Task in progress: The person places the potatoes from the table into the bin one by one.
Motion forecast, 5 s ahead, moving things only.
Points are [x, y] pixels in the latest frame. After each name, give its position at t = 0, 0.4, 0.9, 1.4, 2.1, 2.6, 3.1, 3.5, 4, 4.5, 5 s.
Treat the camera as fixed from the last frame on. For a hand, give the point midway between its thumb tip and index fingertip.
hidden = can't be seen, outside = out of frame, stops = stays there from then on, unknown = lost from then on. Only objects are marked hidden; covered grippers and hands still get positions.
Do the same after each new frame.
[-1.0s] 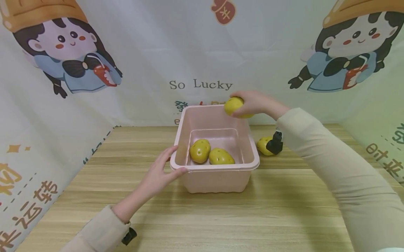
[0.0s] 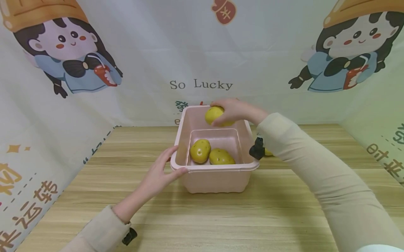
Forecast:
yellow potato: [218, 116] [214, 124] [202, 148] stops
right hand: [206, 116] [202, 120] [212, 112] [235, 109] [249, 114] [253, 121] [255, 128] [256, 134] [255, 139] [254, 142] [255, 143]

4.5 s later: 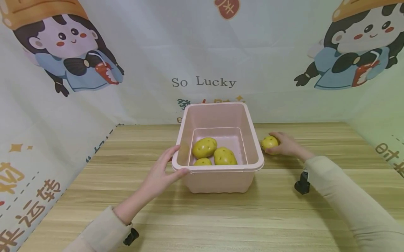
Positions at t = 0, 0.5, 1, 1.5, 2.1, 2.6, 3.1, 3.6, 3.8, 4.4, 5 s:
yellow potato: [271, 144] [271, 144] [271, 144] [273, 142] [275, 136] [275, 131] [276, 126] [276, 119] [275, 116] [272, 107] [267, 102]
right hand: [258, 141] [258, 142] [258, 142] [259, 141] [261, 135] [262, 130] [262, 126] [262, 120] [262, 117] [258, 109] [253, 105]

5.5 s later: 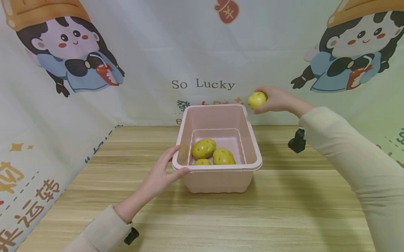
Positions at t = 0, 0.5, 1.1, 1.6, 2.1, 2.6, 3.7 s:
yellow potato: [258, 101] [248, 100] [234, 101] [224, 106] [215, 111] [212, 116] [211, 154]
right hand: [246, 104] [238, 103] [224, 105] [215, 109] [207, 114] [203, 119] unknown

